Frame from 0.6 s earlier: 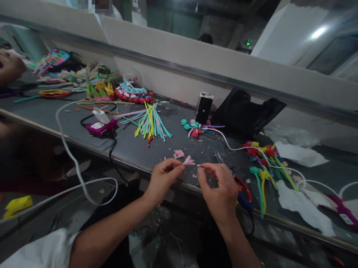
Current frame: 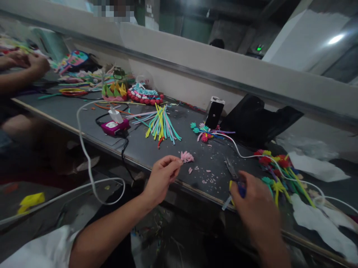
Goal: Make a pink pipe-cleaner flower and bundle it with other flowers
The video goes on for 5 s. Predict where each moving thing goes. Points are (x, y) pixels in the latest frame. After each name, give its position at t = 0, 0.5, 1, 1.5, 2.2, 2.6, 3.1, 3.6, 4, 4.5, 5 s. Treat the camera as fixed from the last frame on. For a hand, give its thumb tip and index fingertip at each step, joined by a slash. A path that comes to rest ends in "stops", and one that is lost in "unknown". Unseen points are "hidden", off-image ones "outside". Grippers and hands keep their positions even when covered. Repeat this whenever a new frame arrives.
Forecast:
pink pipe-cleaner flower: (186, 157) (194, 160) (196, 163) (198, 166) (200, 169) (201, 169) (200, 169) (200, 169) (200, 167) (193, 161) (189, 158)
blue hot glue gun: (242, 188) (242, 195) (238, 198) (231, 203) (229, 201) (229, 201) (230, 201) (229, 199) (236, 202) (249, 189) (244, 193)
left hand: (183, 162)/(181, 167) (192, 166)/(189, 170) (194, 167)/(191, 172) (196, 170)/(194, 174) (198, 173)/(194, 178) (199, 172)/(195, 177) (199, 172)/(194, 178) (198, 172)/(195, 177) (197, 171)/(193, 176) (192, 166)/(188, 170) (188, 164)/(185, 168)
right hand: (235, 184)/(238, 174) (242, 201)/(245, 193) unknown

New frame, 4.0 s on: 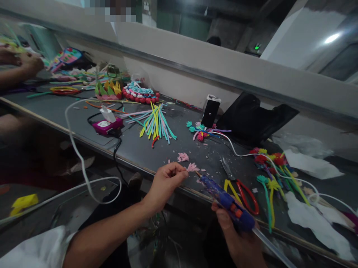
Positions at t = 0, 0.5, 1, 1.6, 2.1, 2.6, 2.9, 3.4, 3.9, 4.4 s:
pink pipe-cleaner flower: (192, 167) (186, 161) (182, 159) (182, 160) (184, 161) (191, 164) (192, 165) (196, 170) stops
blue hot glue gun: (228, 203) (244, 190) (239, 194) (248, 206) stops
small pink pipe-cleaner petal: (184, 171) (184, 171) (184, 171) (183, 170) (190, 170) (195, 171) (197, 173) (196, 176) (196, 176) hidden
left hand: (190, 172)/(186, 177) (185, 166)/(181, 171) (181, 164)/(177, 168) (180, 166)/(177, 170) (182, 167)/(179, 172) (190, 169)/(187, 172) (191, 169)/(187, 174) (194, 174)/(191, 178) (195, 177)/(192, 180) (195, 179)/(193, 182)
right hand: (218, 212)/(216, 206) (238, 194)/(244, 188) (234, 195)/(242, 190) (185, 173)/(186, 171) (196, 172)/(194, 173) (201, 173)/(196, 169) (205, 175)/(199, 173) (201, 177)/(199, 177) stops

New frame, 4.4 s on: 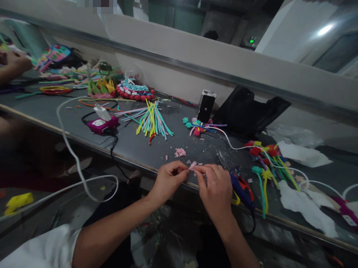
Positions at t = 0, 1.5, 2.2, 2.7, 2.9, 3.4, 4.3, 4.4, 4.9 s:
blue hot glue gun: (240, 191) (240, 191) (240, 191) (240, 191) (240, 191) (232, 181) (233, 184) (234, 184) (234, 193)
left hand: (192, 172)/(189, 175) (192, 172)/(191, 173) (194, 173)/(192, 175) (191, 170)/(190, 172) (191, 169)/(189, 172) (187, 165)/(184, 170) stops
right hand: (198, 170)/(196, 170) (201, 172)/(201, 169) (201, 172)/(200, 171) (203, 173)/(203, 168) (207, 173)/(207, 168) (223, 175)/(232, 166) (231, 185)/(237, 179) (234, 184)/(238, 179) (221, 194)/(217, 194)

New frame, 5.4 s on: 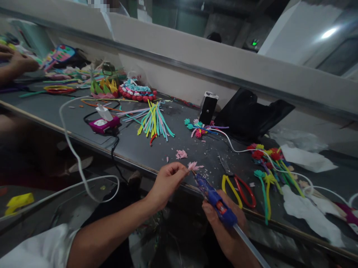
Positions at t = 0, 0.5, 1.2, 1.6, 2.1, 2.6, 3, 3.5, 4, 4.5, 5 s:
pink pipe-cleaner flower: (193, 167) (194, 167) (193, 167) (194, 167) (193, 167) (191, 165) (181, 156) (177, 154) (175, 153) (177, 154) (177, 156)
blue hot glue gun: (216, 201) (216, 201) (216, 200) (216, 201) (216, 200) (228, 200) (238, 182) (236, 182) stops
left hand: (190, 167)/(187, 176) (190, 168)/(186, 177) (191, 169)/(187, 177) (190, 168)/(186, 177) (191, 168)/(186, 176) (188, 167)/(186, 174) (180, 161)/(177, 166) (175, 160)/(171, 166) (173, 159)/(170, 164) (174, 160)/(172, 165) (175, 160)/(172, 166)
right hand: (205, 204)/(208, 209) (206, 202)/(211, 212) (206, 202)/(213, 214) (207, 202)/(212, 214) (204, 201)/(211, 213) (214, 200)/(220, 201) (226, 181)/(238, 182) unknown

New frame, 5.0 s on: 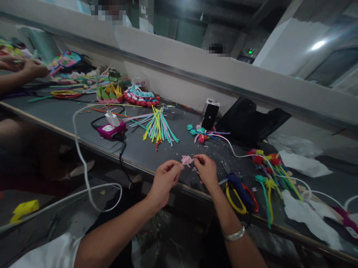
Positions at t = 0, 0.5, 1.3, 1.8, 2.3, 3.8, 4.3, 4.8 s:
pink pipe-cleaner flower: (186, 161) (187, 161) (186, 160) (189, 161) (193, 165) (197, 167) (195, 163) (194, 163)
small pink pipe-cleaner petal: (192, 159) (196, 160) (195, 161) (195, 165) (196, 168) hidden hidden hidden
left hand: (185, 166)/(181, 171) (186, 166)/(184, 171) (186, 165)/(183, 170) (187, 165)/(184, 170) (193, 167)/(188, 173) (197, 170)/(195, 175) (194, 168)/(190, 173) (193, 168)/(191, 173)
right hand: (196, 159)/(193, 158) (199, 160)/(197, 161) (200, 158)/(199, 160) (200, 164)/(198, 166) (202, 169)/(200, 170) (203, 169)/(200, 171) (202, 172)/(205, 162) (194, 172)/(191, 170)

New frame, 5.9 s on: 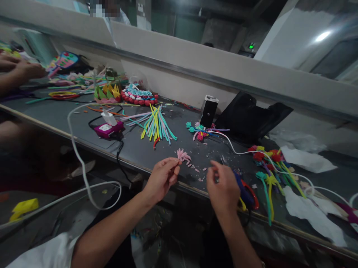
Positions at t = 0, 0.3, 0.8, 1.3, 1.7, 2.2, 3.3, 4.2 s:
pink pipe-cleaner flower: (181, 155) (183, 155) (186, 158) (189, 160) (191, 162) (192, 164) (191, 163) (176, 153)
blue hot glue gun: (243, 191) (234, 182) (238, 180) (245, 185) (216, 195) (218, 194) (227, 197) (235, 185)
left hand: (179, 160)/(181, 164) (180, 161)/(182, 166) (185, 164)/(185, 170) (187, 166)/(187, 172) (188, 167)/(188, 173) (189, 169)/(188, 174) (188, 168)/(187, 174) (174, 159)/(174, 165)
right hand: (213, 170)/(211, 163) (234, 182)/(240, 173) (236, 182)/(242, 180) (232, 188)/(230, 186) (207, 200)/(206, 199) (209, 199)/(209, 201) (216, 198)/(216, 195) (236, 185)/(244, 180)

